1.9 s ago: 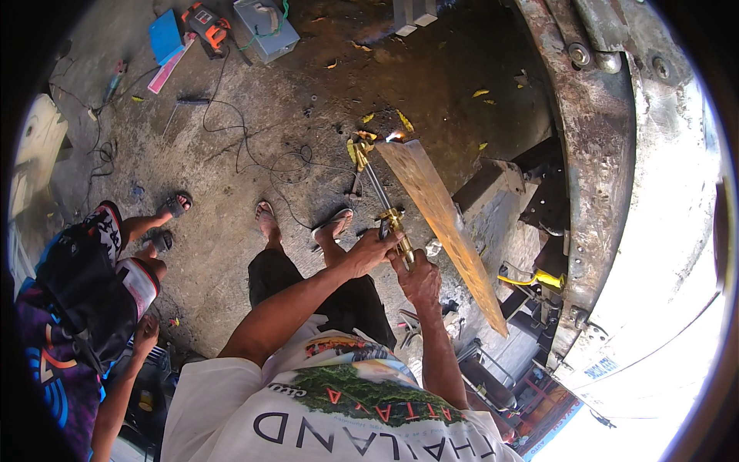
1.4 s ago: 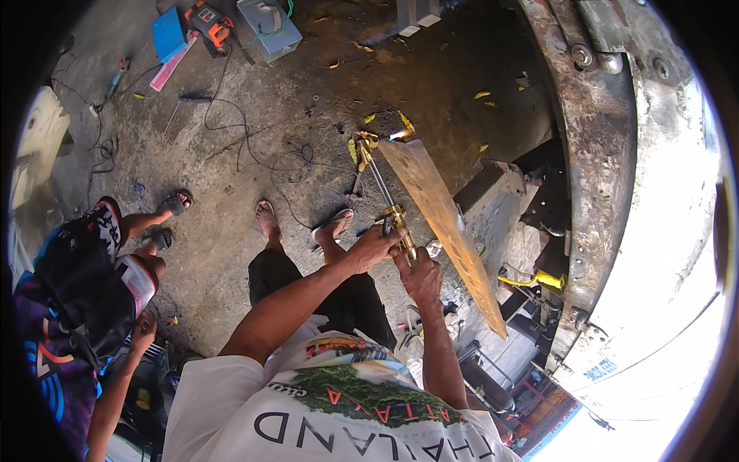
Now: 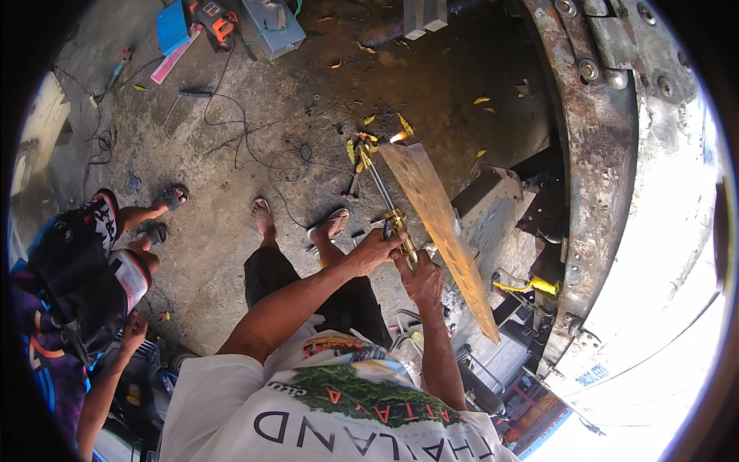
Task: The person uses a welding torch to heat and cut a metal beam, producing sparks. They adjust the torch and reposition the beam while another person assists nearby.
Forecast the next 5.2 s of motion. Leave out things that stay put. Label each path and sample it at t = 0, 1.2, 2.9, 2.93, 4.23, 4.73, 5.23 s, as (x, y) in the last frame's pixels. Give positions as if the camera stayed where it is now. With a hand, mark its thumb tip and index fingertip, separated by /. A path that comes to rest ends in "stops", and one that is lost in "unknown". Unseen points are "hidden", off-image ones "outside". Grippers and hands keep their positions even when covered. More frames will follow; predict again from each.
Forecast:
brass cutting torch: (389, 204) (392, 205) (393, 206) (393, 206) (391, 199) (377, 198) (367, 203)
left hand: (406, 233)/(404, 242) (409, 233)/(408, 241) (410, 235)/(408, 245) (410, 235)/(408, 245) (405, 229)/(396, 244) (391, 232)/(381, 233) (383, 227)/(381, 238)
right hand: (394, 256)/(416, 262) (400, 255)/(420, 259) (398, 257)/(417, 262) (398, 256)/(417, 262) (387, 250)/(400, 262) (375, 251)/(394, 259) (371, 251)/(392, 259)

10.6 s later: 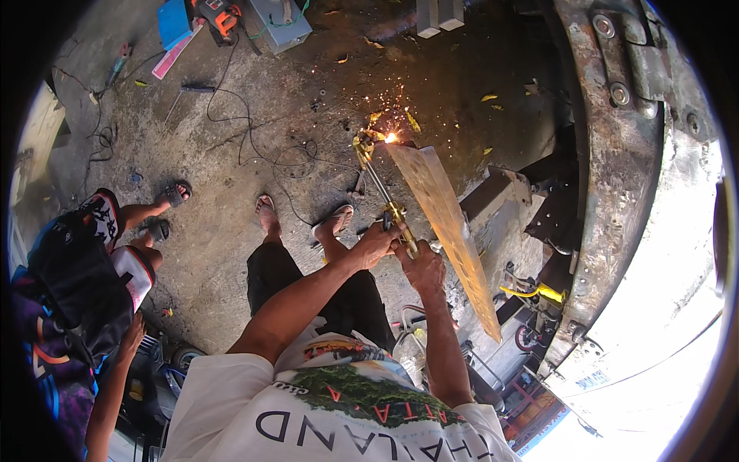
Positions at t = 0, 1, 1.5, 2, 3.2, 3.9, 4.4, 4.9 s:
right hand: (394, 246)/(416, 251) (394, 246)/(415, 251) (393, 245)/(413, 252) (392, 245)/(413, 252) (388, 242)/(407, 253) (383, 240)/(399, 255) stops

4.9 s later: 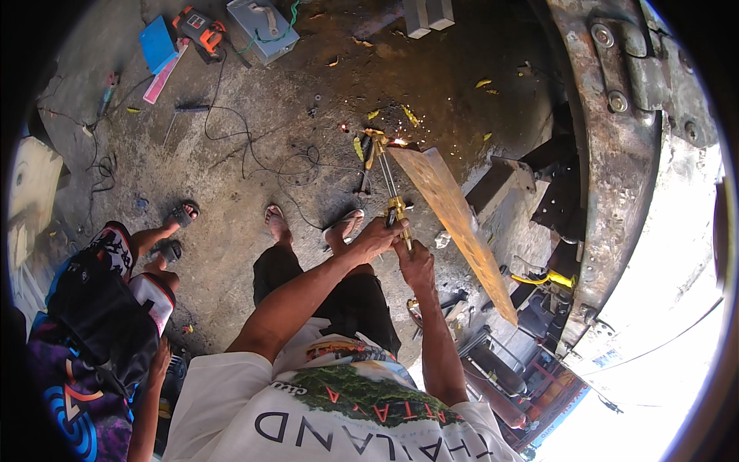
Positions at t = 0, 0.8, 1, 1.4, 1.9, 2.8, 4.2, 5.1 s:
brass cutting torch: (395, 199) (395, 198) (393, 198) (361, 216) (374, 267) (458, 300) (393, 208) (393, 204)
left hand: (410, 221)/(400, 236) (411, 221)/(398, 235) (405, 221)/(396, 236) (379, 240)/(371, 254) (382, 313)/(379, 305) (408, 352)/(399, 352) (391, 237)/(387, 240) (388, 230)/(386, 233)
right hand: (395, 240)/(407, 251) (394, 239)/(406, 251) (391, 241)/(405, 252) (369, 263)/(385, 267) (394, 318)/(395, 307) (457, 344)/(431, 342) (379, 263)/(388, 270) (379, 259)/(390, 268)

